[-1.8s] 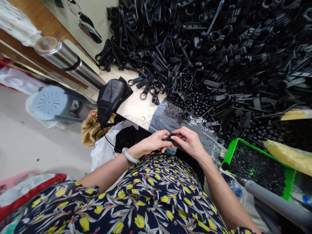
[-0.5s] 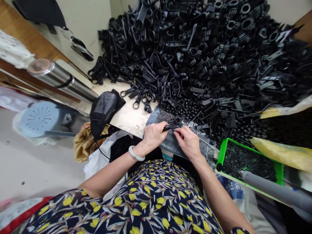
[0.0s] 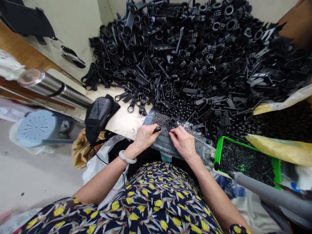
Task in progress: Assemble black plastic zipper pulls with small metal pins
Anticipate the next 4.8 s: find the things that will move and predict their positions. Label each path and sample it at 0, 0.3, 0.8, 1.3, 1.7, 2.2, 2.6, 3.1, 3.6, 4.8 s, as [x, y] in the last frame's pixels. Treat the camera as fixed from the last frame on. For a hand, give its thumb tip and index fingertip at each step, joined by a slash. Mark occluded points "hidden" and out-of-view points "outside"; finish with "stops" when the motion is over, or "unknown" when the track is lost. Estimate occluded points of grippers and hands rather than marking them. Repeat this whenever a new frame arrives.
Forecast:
black plastic ring-ended zipper pull: [157, 130] [152, 136] [148, 135] [147, 136] [148, 136] [153, 137] [152, 139] [153, 138] [155, 139] [162, 145]
left hand: [160, 131]/[161, 132] [160, 135]/[161, 134] [157, 135]/[156, 137] [158, 135]/[156, 138] [158, 134]/[157, 136] [165, 133]/[160, 139] [164, 135]/[161, 139] [164, 137]/[163, 141] [165, 137]/[162, 142] [166, 147]/[164, 147]
right hand: [170, 132]/[170, 134] [162, 132]/[163, 137] [160, 137]/[159, 139] [168, 130]/[166, 130] [165, 132]/[164, 132] [166, 133]/[166, 131] [165, 134]/[166, 132] [167, 140]/[164, 138] [168, 141]/[166, 137] [168, 147]/[164, 144]

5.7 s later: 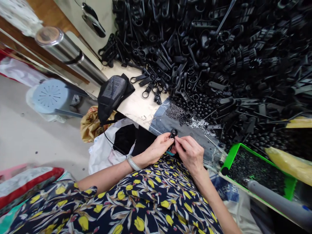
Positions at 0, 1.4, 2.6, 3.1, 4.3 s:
black plastic ring-ended zipper pull: [173, 136] [175, 138] [172, 138] [168, 131] [177, 131]
left hand: [179, 139]/[177, 140] [181, 145]/[178, 144] [179, 142]/[176, 142] [174, 136]/[171, 136] [187, 136]/[181, 139]
right hand: [178, 142]/[174, 139] [178, 137]/[175, 130] [177, 139]/[174, 131] [191, 134]/[187, 133] [192, 137]/[187, 136]

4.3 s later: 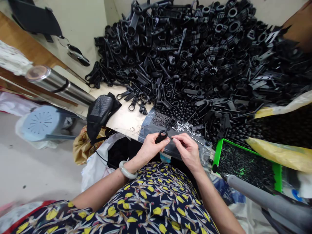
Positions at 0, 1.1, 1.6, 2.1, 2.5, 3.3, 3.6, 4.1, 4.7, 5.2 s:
black plastic ring-ended zipper pull: [161, 136] [157, 136] [158, 137] [159, 137] [160, 144] [163, 141] [162, 141] [162, 140] [161, 139] [160, 142]
left hand: [170, 139]/[167, 143] [167, 137]/[163, 143] [168, 138]/[165, 144] [169, 139]/[167, 142] [162, 141]/[166, 145] [164, 145]/[164, 146] stops
right hand: [175, 140]/[172, 139] [169, 143]/[167, 138] [169, 142]/[168, 139] [170, 142]/[169, 140] [169, 146]/[168, 144] [167, 146]/[165, 145] [166, 146]/[164, 145] [165, 144]/[166, 147] [167, 141]/[166, 144] [166, 149]/[164, 149]

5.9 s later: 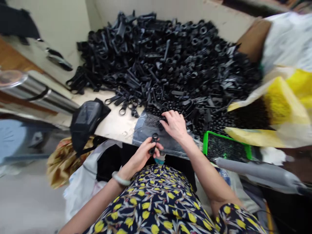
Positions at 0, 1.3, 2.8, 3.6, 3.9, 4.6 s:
black plastic ring-ended zipper pull: [154, 143] [163, 128] [166, 133] [154, 130] [153, 133] [159, 138]
flat black plastic cover piece: [163, 120] [166, 132] hidden hidden hidden hidden
left hand: [159, 141]/[160, 141] [164, 128]/[165, 123] [168, 136]/[169, 136] [159, 131]/[159, 126] [158, 135]/[159, 133] [156, 125]/[158, 122]
right hand: [164, 120]/[165, 115] [169, 136]/[166, 128] [165, 137]/[164, 131] [152, 140]/[155, 143] [152, 143]/[160, 150] [167, 139]/[165, 137]

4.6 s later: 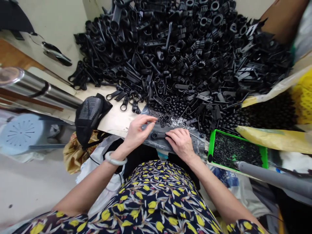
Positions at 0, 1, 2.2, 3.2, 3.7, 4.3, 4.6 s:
black plastic ring-ended zipper pull: [159, 136] [167, 139] [167, 140] [167, 140] hidden hidden hidden
gray electric screwdriver: [277, 179] [277, 179] [277, 179] [277, 179] [277, 179] [250, 144] [219, 139]
left hand: [155, 123]/[158, 120] [170, 139]/[173, 137] stops
right hand: [167, 137]/[166, 135] [176, 134]/[174, 131] [175, 127]/[175, 129] [173, 139]/[172, 139] unknown

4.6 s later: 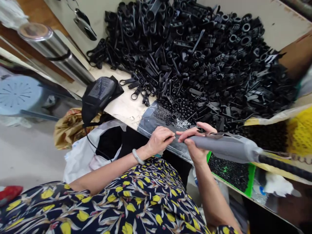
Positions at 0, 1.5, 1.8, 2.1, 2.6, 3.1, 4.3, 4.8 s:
black plastic ring-ended zipper pull: hidden hidden hidden hidden hidden [150, 119] [165, 135] [167, 135]
gray electric screwdriver: [224, 147] [241, 167] [256, 179] [256, 184] [256, 199] stops
left hand: [175, 138]/[175, 138] [173, 139]/[172, 138] [121, 143]/[122, 141] [120, 124]/[121, 121] [149, 98]/[148, 91] [152, 117]/[156, 115] [171, 139]/[174, 133] [169, 138]/[173, 132]
right hand: [185, 139]/[197, 128] [190, 140]/[196, 137] [225, 158]/[232, 154] unknown

